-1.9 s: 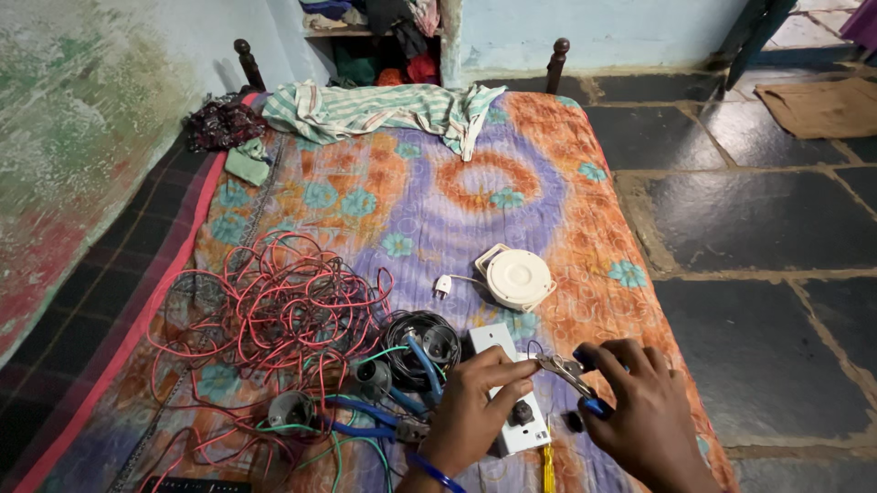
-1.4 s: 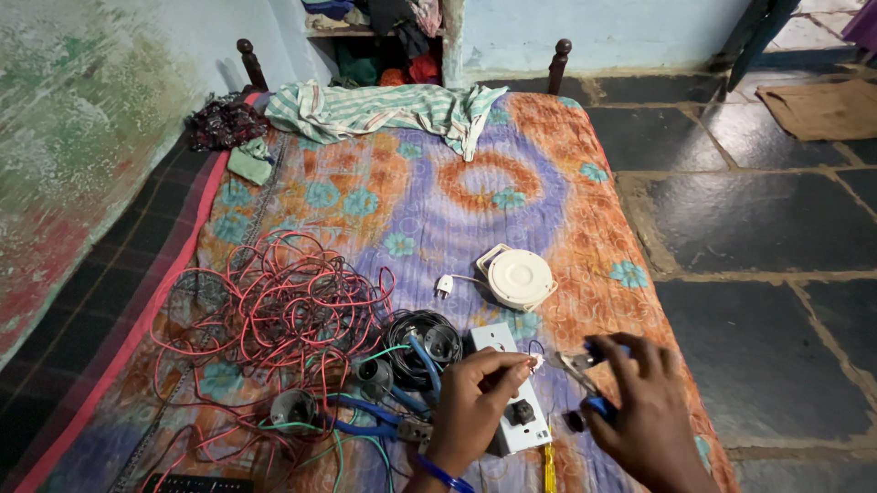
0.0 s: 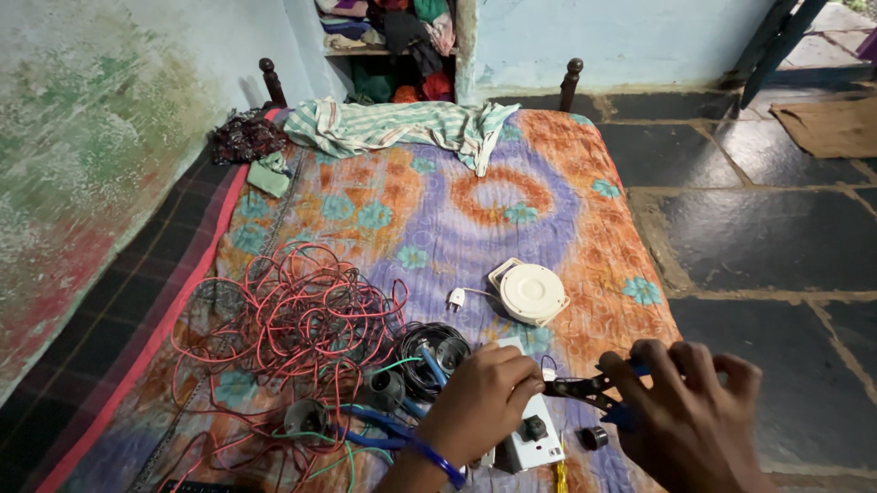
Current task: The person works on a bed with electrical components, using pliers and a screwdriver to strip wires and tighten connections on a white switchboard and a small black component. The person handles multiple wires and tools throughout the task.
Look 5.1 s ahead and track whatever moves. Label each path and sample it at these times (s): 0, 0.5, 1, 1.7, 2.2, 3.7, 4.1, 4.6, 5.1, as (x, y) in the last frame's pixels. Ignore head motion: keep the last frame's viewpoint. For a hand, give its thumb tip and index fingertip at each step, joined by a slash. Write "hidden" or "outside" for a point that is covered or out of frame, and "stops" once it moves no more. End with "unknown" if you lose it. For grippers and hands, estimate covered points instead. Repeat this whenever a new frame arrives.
small blue-handled wire stripper: (593, 390) (585, 412) (582, 394) (577, 399) (583, 393) (567, 344) (567, 352) (583, 365) (582, 367)
short piece of red wire: (536, 385) (547, 360) (550, 343) (546, 349) (483, 351) (518, 347) (520, 362) (518, 349) (528, 318)
left hand: (541, 387)/(531, 384) (546, 369)/(550, 366) (550, 348)/(551, 340) (538, 346)/(545, 345) (489, 329)/(486, 324) (522, 343)/(518, 346) (527, 349)/(518, 360) (514, 355)/(513, 350) (514, 359)/(511, 337)
right hand: (624, 404)/(608, 359) (602, 454)/(572, 454) (604, 421)/(573, 411) (595, 435)/(555, 426) (581, 435)/(566, 383) (594, 348)/(576, 317) (593, 354)/(580, 328) (603, 387)/(595, 359) (591, 396)/(575, 399)

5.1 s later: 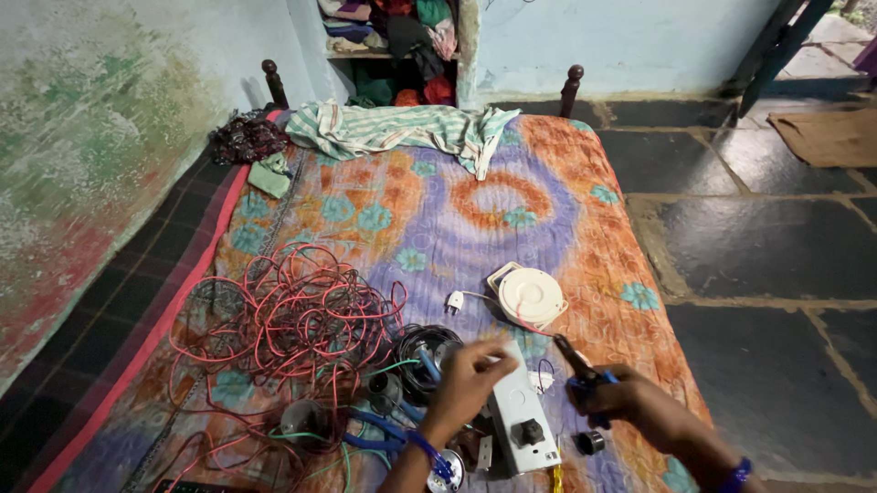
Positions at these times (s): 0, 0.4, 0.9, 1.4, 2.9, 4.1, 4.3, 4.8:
small blue-handled wire stripper: (582, 371) (557, 382) (559, 415) (584, 375) (575, 363) (633, 394) (627, 416) (627, 416)
short piece of red wire: (529, 322) (522, 335) (450, 314) (495, 343) (516, 356) (504, 338) (498, 338) hidden
left hand: (515, 362)/(512, 340) (505, 329)/(519, 322) (434, 309)/(443, 307) (488, 327)/(496, 343) (533, 357)/(523, 361) (501, 332)/(508, 340) (495, 333)/(498, 340) (390, 344)/(404, 341)
right hand: (591, 399)/(575, 402) (566, 412)/(555, 413) (560, 447)/(556, 403) (586, 396)/(592, 336) (606, 370)/(588, 335) (607, 412)/(634, 382) (584, 372)/(597, 345) (481, 418)/(488, 418)

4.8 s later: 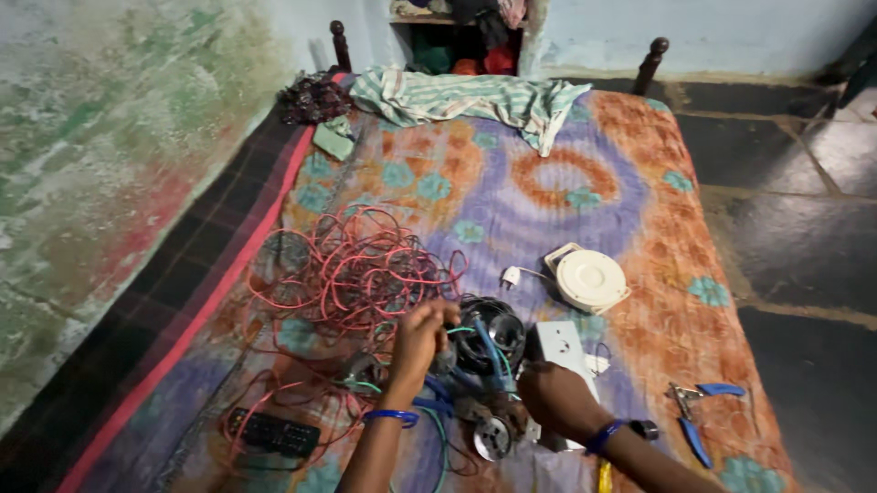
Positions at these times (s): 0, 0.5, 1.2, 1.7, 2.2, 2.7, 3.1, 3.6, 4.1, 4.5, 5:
large pliers with light blue handles: (486, 373) (486, 373) (486, 373) (464, 372) (476, 311) (528, 327) (562, 323) (673, 316) (659, 348) (650, 354) (657, 343)
short piece of red wire: hidden hidden hidden hidden hidden hidden hidden (544, 304) (551, 305) (568, 306) (572, 316)
black bulb holder with green wire: (441, 359) (441, 359) (449, 346) (429, 353) (433, 347) (439, 338) stops
left hand: (440, 314)/(453, 313) (451, 405)/(455, 397) (441, 353)/(443, 336) (429, 358)/(430, 334) (395, 321)/(423, 309) (514, 311)/(525, 296) (557, 309)/(564, 304) (533, 295)/(537, 292) (549, 297)/(559, 299) (564, 304)/(558, 312) (573, 314)/(563, 320)
right hand: (525, 392)/(531, 392) (502, 304)/(512, 289) (450, 355)/(477, 337) (487, 370)/(486, 355) (565, 294)/(564, 291) (611, 339)/(602, 332) (592, 375)/(577, 340) (652, 372)/(647, 353) (643, 402)/(639, 377) (673, 410)/(661, 374) (678, 386)/(665, 355)

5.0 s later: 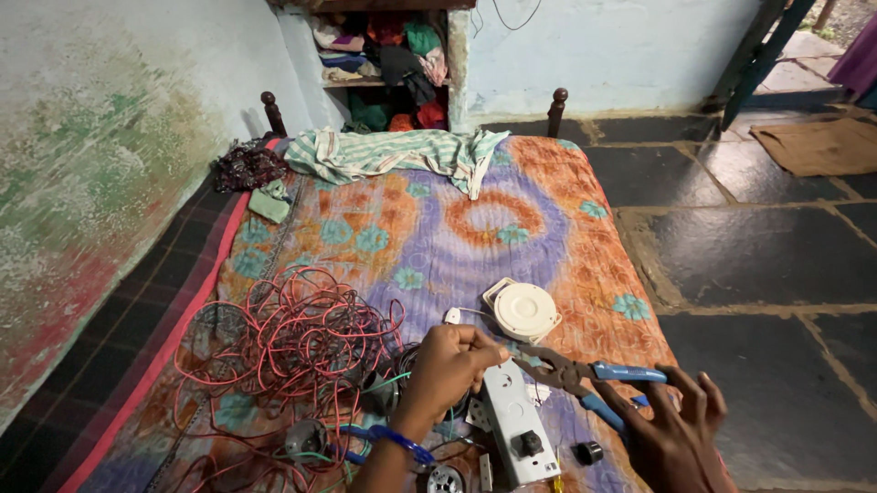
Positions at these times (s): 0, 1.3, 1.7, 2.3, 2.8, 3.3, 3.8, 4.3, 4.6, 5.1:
large pliers with light blue handles: (575, 377) (564, 383) (580, 355) (571, 348) (572, 353) (581, 367) (565, 361) (556, 376) (545, 373) (568, 356)
short piece of red wire: (506, 355) (504, 341) (484, 320) (498, 332) (504, 337) (499, 329) (497, 297) (499, 307) (496, 308) (486, 289)
left hand: (505, 353)/(498, 360) (499, 336)/(502, 332) (477, 317)/(476, 323) (493, 328)/(493, 332) (499, 335)/(497, 338) (498, 331)/(499, 324) (483, 310)/(490, 294) (470, 288)/(480, 289) (471, 276)/(478, 277) (477, 286)/(491, 281)
right hand: (621, 412)/(601, 382) (639, 459)/(608, 458) (615, 412)/(594, 381) (652, 386)/(610, 358) (654, 391)/(617, 361) (627, 410)/(614, 393) (610, 430)/(593, 412) (592, 452)/(576, 435) (588, 457)/(560, 450) (589, 423)/(582, 402)

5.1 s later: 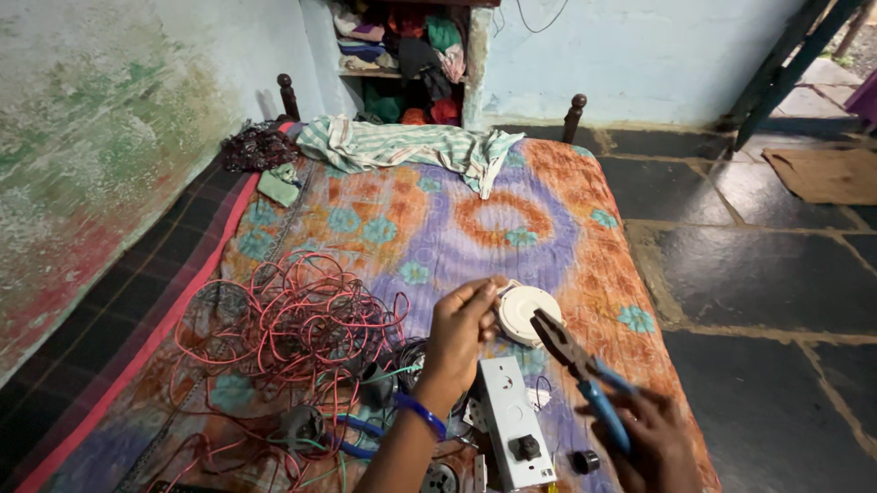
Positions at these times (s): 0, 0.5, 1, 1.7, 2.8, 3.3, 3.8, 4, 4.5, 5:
large pliers with light blue handles: (580, 363) (581, 349) (589, 355) (592, 381) (622, 454) (647, 464) stops
short piece of red wire: (502, 289) (523, 307) (526, 312) (546, 345) (524, 386) (543, 389) (545, 387) (544, 389) (552, 401) (555, 401)
left hand: (493, 285)/(507, 281) (517, 310)/(527, 311) (522, 315)/(528, 318) (528, 358)/(541, 342) (534, 387)/(531, 385) (544, 396)/(540, 389) (549, 396)/(544, 387) (547, 396)/(544, 388) (550, 402)/(546, 402) (556, 404)/(553, 403)
right hand: (595, 432)/(589, 410) (599, 409)/(592, 390) (618, 407)/(616, 392) (647, 434)/(625, 442) (613, 487)/(622, 478) (554, 389)/(554, 384) (562, 391)/(555, 384) (557, 397)/(551, 387) (560, 400)/(555, 400) (563, 401)/(562, 397)

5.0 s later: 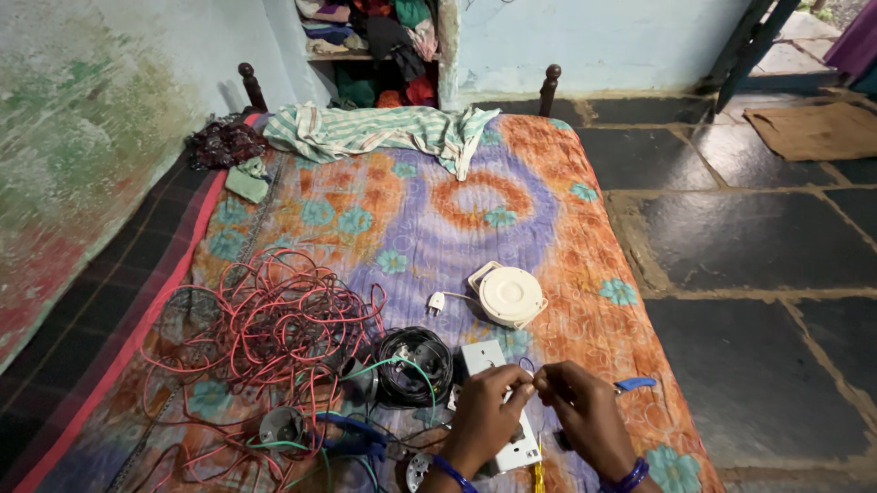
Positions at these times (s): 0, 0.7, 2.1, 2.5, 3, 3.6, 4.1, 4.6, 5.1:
small blue-handled wire stripper: (619, 389) (613, 398) (578, 408) stops
short piece of red wire: (532, 382) (517, 382) (524, 393) (526, 395) (522, 399) stops
left hand: (532, 386)/(528, 384) (524, 384)/(526, 381) (536, 396)/(544, 383) stops
right hand: (540, 381)/(540, 377) (603, 427)/(624, 370) (565, 432)/(581, 378) (570, 435)/(585, 377) (577, 434)/(591, 389) (568, 430)/(596, 378) stops

